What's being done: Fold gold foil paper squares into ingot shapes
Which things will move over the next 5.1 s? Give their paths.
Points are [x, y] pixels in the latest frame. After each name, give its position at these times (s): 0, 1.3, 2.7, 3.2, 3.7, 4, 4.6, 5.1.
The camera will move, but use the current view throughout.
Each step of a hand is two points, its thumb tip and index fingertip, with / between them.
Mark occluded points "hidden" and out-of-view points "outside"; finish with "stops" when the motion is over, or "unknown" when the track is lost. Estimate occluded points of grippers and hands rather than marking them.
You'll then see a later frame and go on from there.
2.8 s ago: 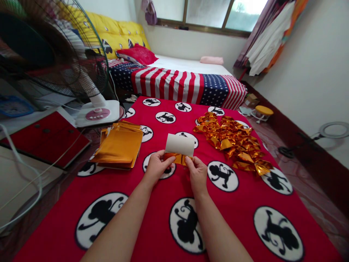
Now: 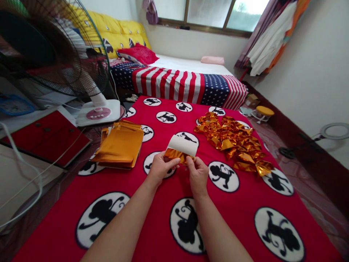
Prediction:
gold foil paper square with white backing: [181, 151] [185, 152] [176, 149] [176, 149] [185, 144] [186, 145] [191, 152] [190, 152]
left hand: [182, 159]/[177, 157] [185, 162]/[181, 166] [186, 163]/[182, 164] [180, 162]/[179, 161] [172, 158]/[172, 160] [172, 158]/[172, 160] [179, 161]/[178, 162] [176, 162]/[176, 163]
right hand: [189, 158]/[188, 166] [184, 159]/[183, 170] [187, 159]/[187, 168] [185, 160]/[185, 171] [195, 158]/[194, 169] [195, 158]/[196, 170] [182, 162]/[184, 163] [186, 162]/[187, 167]

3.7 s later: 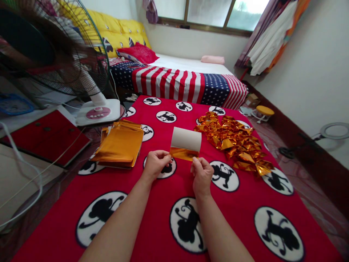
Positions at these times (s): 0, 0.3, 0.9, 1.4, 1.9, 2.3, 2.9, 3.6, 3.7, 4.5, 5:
gold foil paper square with white backing: [185, 144] [186, 145] [191, 151] [190, 152] [184, 151] [181, 150] [181, 147] [178, 151] stops
left hand: [172, 157]/[172, 160] [172, 157]/[172, 160] [179, 160]/[178, 162] [176, 161]/[176, 163] [171, 158]/[170, 160] [168, 156]/[167, 159] [168, 154]/[168, 157] [167, 149]/[166, 143] [166, 147]/[167, 146] [170, 151]/[170, 152] [171, 154]/[170, 150]
right hand: [195, 158]/[194, 169] [195, 158]/[196, 169] [182, 162]/[184, 162] [186, 162]/[187, 167] [190, 161]/[191, 162] [193, 160]/[195, 163] [193, 158]/[193, 163] [190, 159]/[191, 164] [189, 159]/[189, 164] [192, 155]/[188, 164] [191, 156]/[187, 165]

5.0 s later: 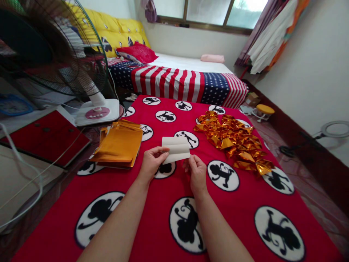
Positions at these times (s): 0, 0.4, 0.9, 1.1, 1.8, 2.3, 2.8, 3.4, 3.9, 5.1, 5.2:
right hand: [190, 155]/[187, 165] [193, 155]/[188, 164] [191, 156]/[187, 164] [188, 157]/[187, 164] [187, 157]/[187, 164] [187, 157]/[186, 164] [186, 157]/[185, 164] [188, 157]/[186, 164] [185, 158]/[184, 162] [186, 160]/[189, 152] [185, 162]/[186, 155]

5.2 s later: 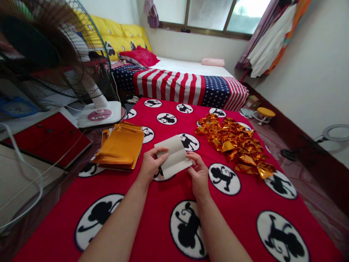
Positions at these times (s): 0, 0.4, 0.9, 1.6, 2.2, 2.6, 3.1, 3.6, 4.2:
gold foil paper square with white backing: [173, 156] [174, 150] [176, 151] [182, 153] [173, 150] [179, 167] [178, 170] [176, 167] [178, 164]
left hand: [170, 155]/[168, 151] [161, 149]/[166, 139] [174, 155]/[164, 140] [166, 150]/[163, 139] [167, 151]/[168, 149] [176, 158]/[174, 155] [176, 163]/[177, 155] [175, 161]/[175, 155] [176, 160]/[175, 159]
right hand: [186, 164]/[187, 158] [184, 161]/[182, 161] [186, 161]/[192, 154] [184, 163]/[183, 160] [202, 158]/[194, 157] [193, 160]/[193, 155] [188, 161]/[189, 159] [183, 164]/[184, 157] [185, 162]/[183, 160]

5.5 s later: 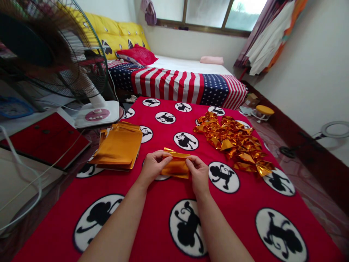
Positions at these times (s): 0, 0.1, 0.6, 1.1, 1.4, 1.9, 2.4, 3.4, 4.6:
right hand: [187, 159]/[186, 159] [187, 159]/[187, 159] [188, 159]/[193, 154] [187, 160]/[189, 156] [187, 160]/[189, 159] [186, 160]/[188, 160] [185, 160]/[187, 159] [186, 159]/[189, 159] [188, 159]/[194, 156]

